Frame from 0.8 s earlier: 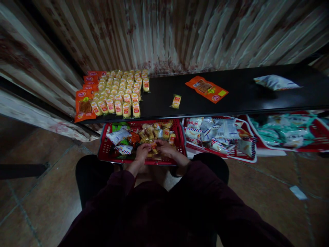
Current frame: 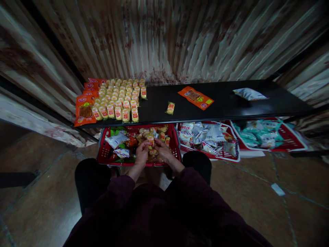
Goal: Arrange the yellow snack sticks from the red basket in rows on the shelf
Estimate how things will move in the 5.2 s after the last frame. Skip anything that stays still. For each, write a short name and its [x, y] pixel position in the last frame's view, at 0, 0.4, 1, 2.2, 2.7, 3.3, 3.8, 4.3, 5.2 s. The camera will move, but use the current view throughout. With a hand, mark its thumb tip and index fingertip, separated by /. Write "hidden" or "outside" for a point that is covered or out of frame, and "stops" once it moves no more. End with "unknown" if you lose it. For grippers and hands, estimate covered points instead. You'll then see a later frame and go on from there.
yellow snack packet with red label: [151, 140] [151, 137] [152, 131] [151, 128] [151, 125] [150, 122] [151, 119] [150, 118] [150, 109]
left hand: [148, 146]/[150, 145] [148, 143]/[150, 141] [150, 138]/[151, 133] [152, 131]/[151, 130] [152, 129]/[149, 130] [151, 126]/[150, 125] [151, 127]/[149, 122] [150, 126]/[148, 120] [146, 118]/[148, 112]
right hand: [151, 145]/[151, 139] [153, 143]/[154, 136] [155, 137]/[154, 129] [156, 132]/[154, 126] [157, 131]/[152, 125] [154, 128]/[151, 123] [151, 126]/[152, 121] [153, 124]/[151, 121] [153, 115]/[152, 112]

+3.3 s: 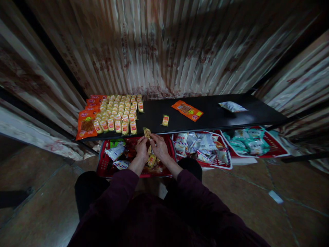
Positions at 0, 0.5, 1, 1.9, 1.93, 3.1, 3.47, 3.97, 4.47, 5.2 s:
yellow snack packet with red label: [147, 134] [148, 132] [147, 131] [147, 122] [147, 122] [146, 116] [145, 114] [143, 110] stops
left hand: [148, 138]/[147, 136] [148, 139]/[146, 134] [147, 137]/[145, 133] [144, 130]/[145, 125] [143, 130]/[145, 125] [145, 124]/[146, 118] [144, 121]/[146, 116] [143, 116]/[144, 113] stops
right hand: [151, 140]/[148, 135] [148, 138]/[149, 133] [150, 136]/[148, 133] [150, 127]/[149, 125] [150, 127]/[149, 125] [148, 121]/[146, 119] [147, 119]/[146, 117] [145, 116]/[144, 114] [145, 115]/[143, 113] [146, 109]/[145, 108]

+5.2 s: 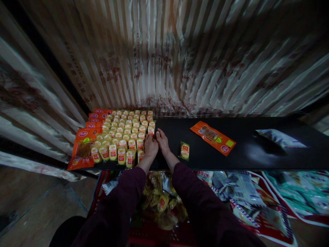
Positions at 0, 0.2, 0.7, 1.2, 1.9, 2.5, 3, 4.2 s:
left hand: [153, 140]/[153, 134] [153, 140]/[152, 134] [153, 141]/[152, 133] [153, 141]/[151, 134] [154, 142]/[152, 132] [154, 142]/[152, 132] [154, 144]/[153, 134] [157, 203]/[162, 197]
right hand: [157, 132]/[156, 129] [158, 126]/[154, 125] [156, 124]/[151, 124] [156, 123]/[151, 124] [157, 128]/[155, 128] [158, 131]/[152, 130] [158, 131]/[154, 131] [159, 188]/[153, 190]

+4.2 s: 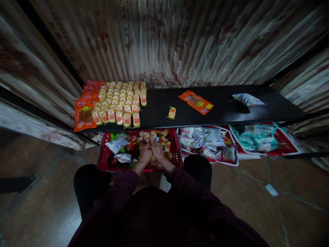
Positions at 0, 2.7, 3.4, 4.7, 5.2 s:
yellow snack packet with red label: hidden [158, 142] [156, 137] [154, 134] [154, 133]
left hand: [150, 149]/[154, 146] [158, 151]/[159, 147] [155, 146]/[156, 140] [151, 141]/[153, 137] [157, 137]/[155, 136]
right hand: [152, 138]/[147, 142] [161, 146]/[160, 142] [160, 143]/[160, 138] [158, 140]/[158, 136] [160, 140]/[158, 134]

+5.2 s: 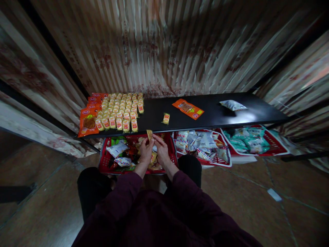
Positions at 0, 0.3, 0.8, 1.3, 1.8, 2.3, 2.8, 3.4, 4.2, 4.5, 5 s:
yellow snack packet with red label: [150, 136] [149, 136] [147, 133] [148, 132] [147, 129] [147, 127] [146, 127] [145, 126] [146, 120] [146, 117] [144, 114]
left hand: [152, 140]/[151, 139] [151, 139]/[151, 138] [149, 136]/[148, 135] [149, 136]/[149, 134] [148, 132]/[147, 131] [145, 132]/[145, 128] [145, 134]/[144, 129] [144, 132]/[144, 127] [143, 127]/[144, 123] [144, 125]/[145, 120] [144, 122]/[145, 117]
right hand: [154, 141]/[153, 137] [153, 141]/[152, 138] [154, 138]/[152, 134] [154, 137]/[151, 132] [152, 135]/[147, 129] [147, 131]/[148, 127] [148, 130]/[148, 127] [149, 129]/[148, 126] [148, 123]/[147, 120] [148, 121]/[147, 118] [147, 120]/[146, 117]

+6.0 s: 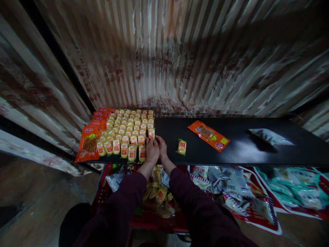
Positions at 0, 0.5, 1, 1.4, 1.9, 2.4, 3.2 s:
right hand: [156, 143]/[154, 137] [155, 143]/[153, 137] [156, 138]/[155, 134] [157, 133]/[152, 131] [153, 135]/[151, 132] [153, 136]/[153, 132] [158, 153]/[153, 150]

